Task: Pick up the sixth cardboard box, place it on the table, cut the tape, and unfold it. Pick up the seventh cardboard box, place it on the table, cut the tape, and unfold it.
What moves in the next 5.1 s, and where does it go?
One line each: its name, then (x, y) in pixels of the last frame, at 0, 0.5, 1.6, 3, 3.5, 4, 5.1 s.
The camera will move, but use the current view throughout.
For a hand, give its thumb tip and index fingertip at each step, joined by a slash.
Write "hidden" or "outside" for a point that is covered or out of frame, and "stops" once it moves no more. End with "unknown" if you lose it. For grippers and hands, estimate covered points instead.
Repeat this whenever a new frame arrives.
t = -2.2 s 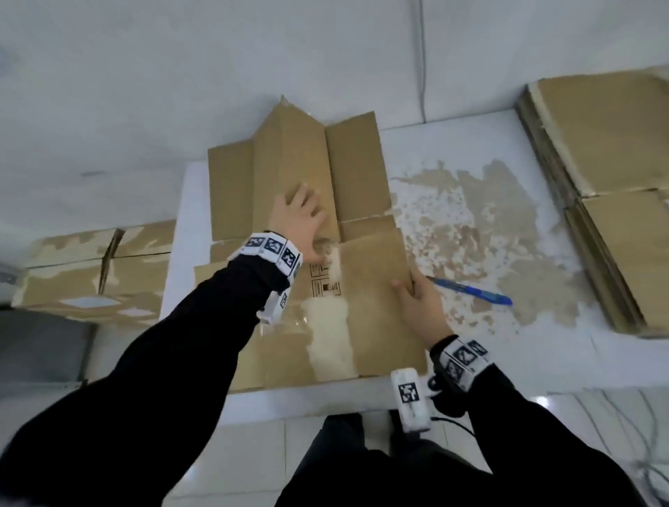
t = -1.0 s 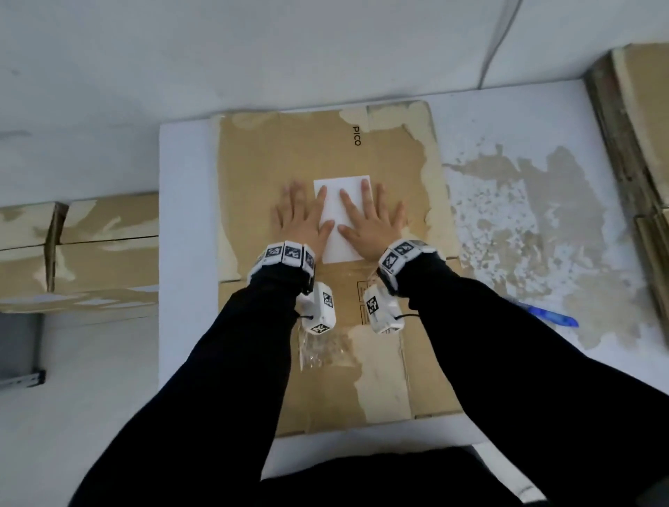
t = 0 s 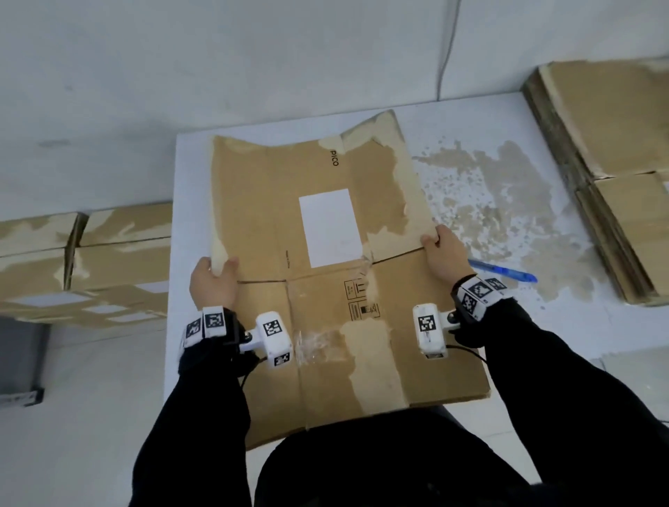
flattened brown cardboard box: (334, 272) (611, 206) outside hidden hidden hidden hidden
taped brown cardboard box: (123, 254) (123, 254) (123, 254) (123, 254) (123, 254) (123, 254) (137, 240)
left hand: (231, 255)/(224, 269) (455, 177)/(454, 183) (615, 184)/(582, 163) outside outside outside (77, 233)/(72, 236)
right hand: (425, 234)/(427, 240) outside outside (357, 440)/(359, 438) (137, 501)/outside (121, 377)/(122, 380) (164, 219)/(193, 238)

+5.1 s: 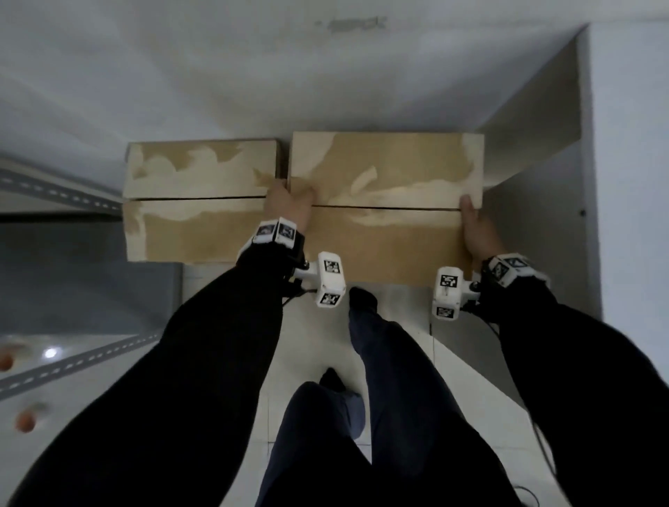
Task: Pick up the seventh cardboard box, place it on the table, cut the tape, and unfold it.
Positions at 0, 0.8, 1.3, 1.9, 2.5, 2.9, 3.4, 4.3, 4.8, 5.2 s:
taped brown cardboard box: (387, 207) outside outside outside outside hidden hidden outside outside outside

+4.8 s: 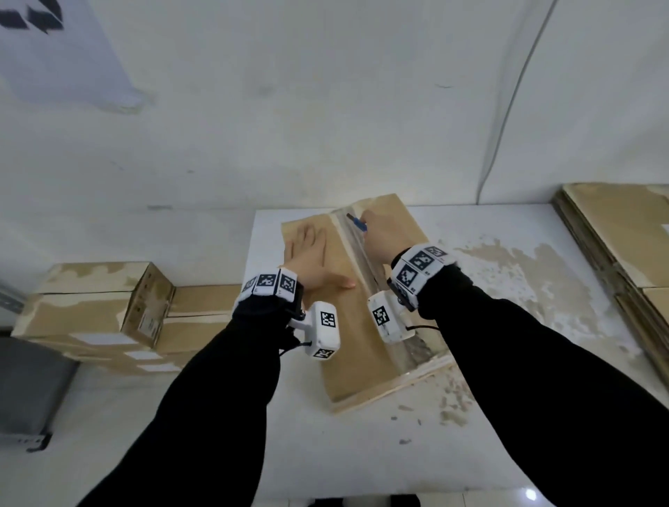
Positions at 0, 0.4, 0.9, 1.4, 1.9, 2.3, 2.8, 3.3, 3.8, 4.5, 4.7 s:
taped brown cardboard box: (364, 298) (357, 301) (369, 298) (374, 301) (384, 305) (385, 305) (388, 304) (401, 299) (431, 299) (436, 302) (438, 302)
blue utility knife: (358, 223) (344, 219) (394, 305) (434, 377) (439, 385) (428, 397) (459, 403) (475, 406) (473, 399) (450, 386) hidden
left hand: (354, 282)/(318, 227) (351, 284)/(317, 227) (352, 283)/(319, 226) (377, 322)/(385, 301) (355, 359)/(390, 317) (355, 356)/(392, 314) (378, 345)/(372, 325) (400, 308)/(404, 317) (440, 310)/(428, 313) (432, 309)/(436, 321) (431, 311)/(434, 322)
right hand: (370, 223)/(366, 223) (352, 213)/(351, 219) (405, 308)/(392, 308) (446, 387)/(429, 364) (457, 397)/(440, 369) (448, 408)/(423, 381) (457, 408)/(437, 380) (472, 410)/(443, 379) (499, 417)/(467, 385) (496, 408)/(456, 385) (486, 403)/(453, 378)

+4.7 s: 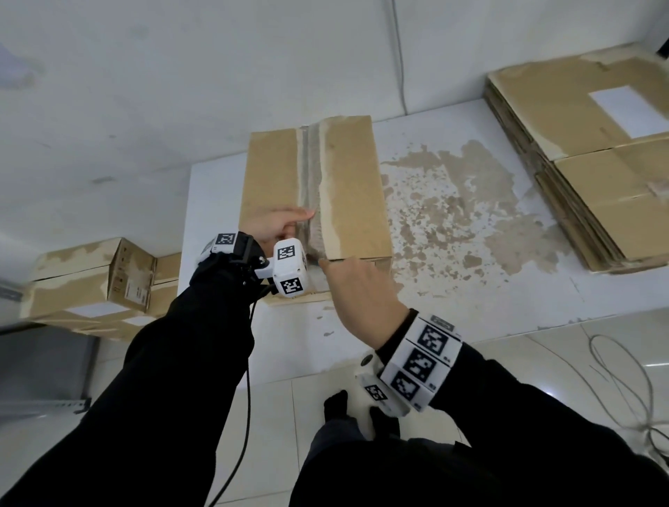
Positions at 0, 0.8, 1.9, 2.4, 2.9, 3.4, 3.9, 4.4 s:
taped brown cardboard box: (316, 201) (312, 200) (338, 240) (305, 244) (303, 244) (304, 242) (314, 244) (329, 227)
blue utility knife: hidden hidden (430, 181) (402, 253) (420, 247) (439, 285) (427, 266) (434, 258)
left hand: (314, 211)/(313, 219) (317, 223)/(310, 213) (269, 235)/(284, 223) (348, 265)/(329, 236) (343, 262)/(328, 231) (351, 259)/(330, 220) (343, 248)/(339, 260) (360, 217)/(359, 236)
right hand: (344, 272)/(321, 259) (332, 274)/(313, 263) (439, 200)/(431, 208) (407, 257)/(398, 269) (441, 241)/(422, 239) (461, 280)/(438, 284) (438, 270)/(424, 264) (446, 259)/(428, 254)

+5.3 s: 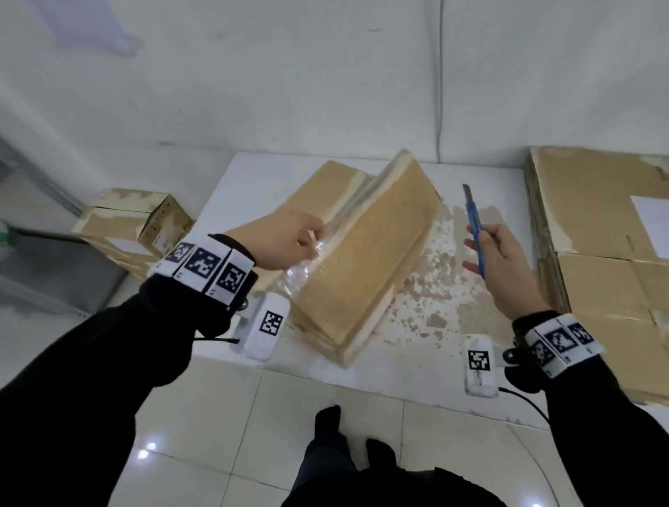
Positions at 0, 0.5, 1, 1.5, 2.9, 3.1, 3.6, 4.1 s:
taped brown cardboard box: (350, 256) (342, 233) (335, 243) (307, 227) (328, 232) (329, 234) (331, 215) (334, 224)
blue utility knife: (475, 225) (463, 298) (471, 316) stops
left hand: (316, 249)/(319, 245) (325, 259)/(336, 239) (330, 270)/(338, 278) (268, 191)/(265, 172) (270, 288)/(277, 271) (269, 282)/(274, 267) (295, 171)/(292, 131) (376, 183)/(335, 140)
right hand: (481, 231)/(470, 234) (473, 311)/(472, 313) (364, 258)/(370, 232) (345, 266)/(355, 258) (411, 193)/(430, 171) (405, 196)/(430, 184) (424, 212)/(425, 221) (376, 316)/(407, 281)

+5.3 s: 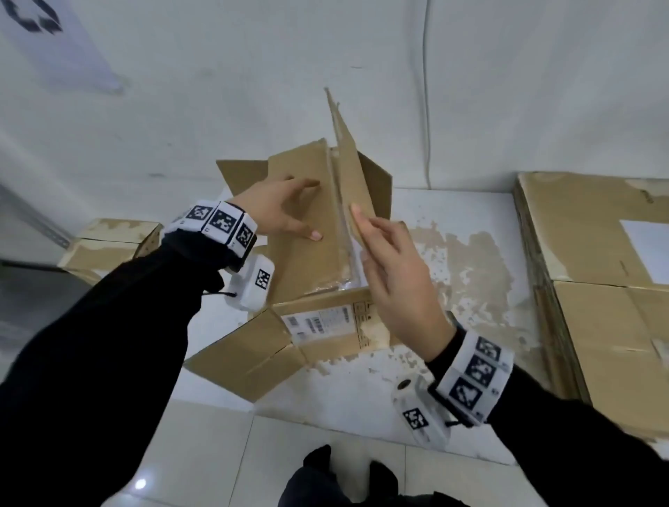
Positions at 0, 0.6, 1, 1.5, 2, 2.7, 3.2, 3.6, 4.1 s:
taped brown cardboard box: (314, 261) (318, 270) (320, 283) (330, 286) (336, 259) (334, 278) (329, 277) (333, 278) (331, 297)
left hand: (324, 233)/(315, 185) (314, 219)/(298, 171) (326, 263)/(309, 212) (318, 278)/(308, 223) (329, 187)/(331, 172) (331, 313)/(335, 290) (331, 255)/(334, 238) (337, 255)/(340, 236) (268, 277)/(253, 281)
right hand: (366, 251)/(362, 201) (414, 311)/(410, 310) (404, 285)/(383, 286) (422, 203)/(413, 209) (404, 318)/(400, 298) (338, 319)/(353, 298) (350, 262)/(362, 247) (338, 260)/(348, 241) (416, 298)/(428, 302)

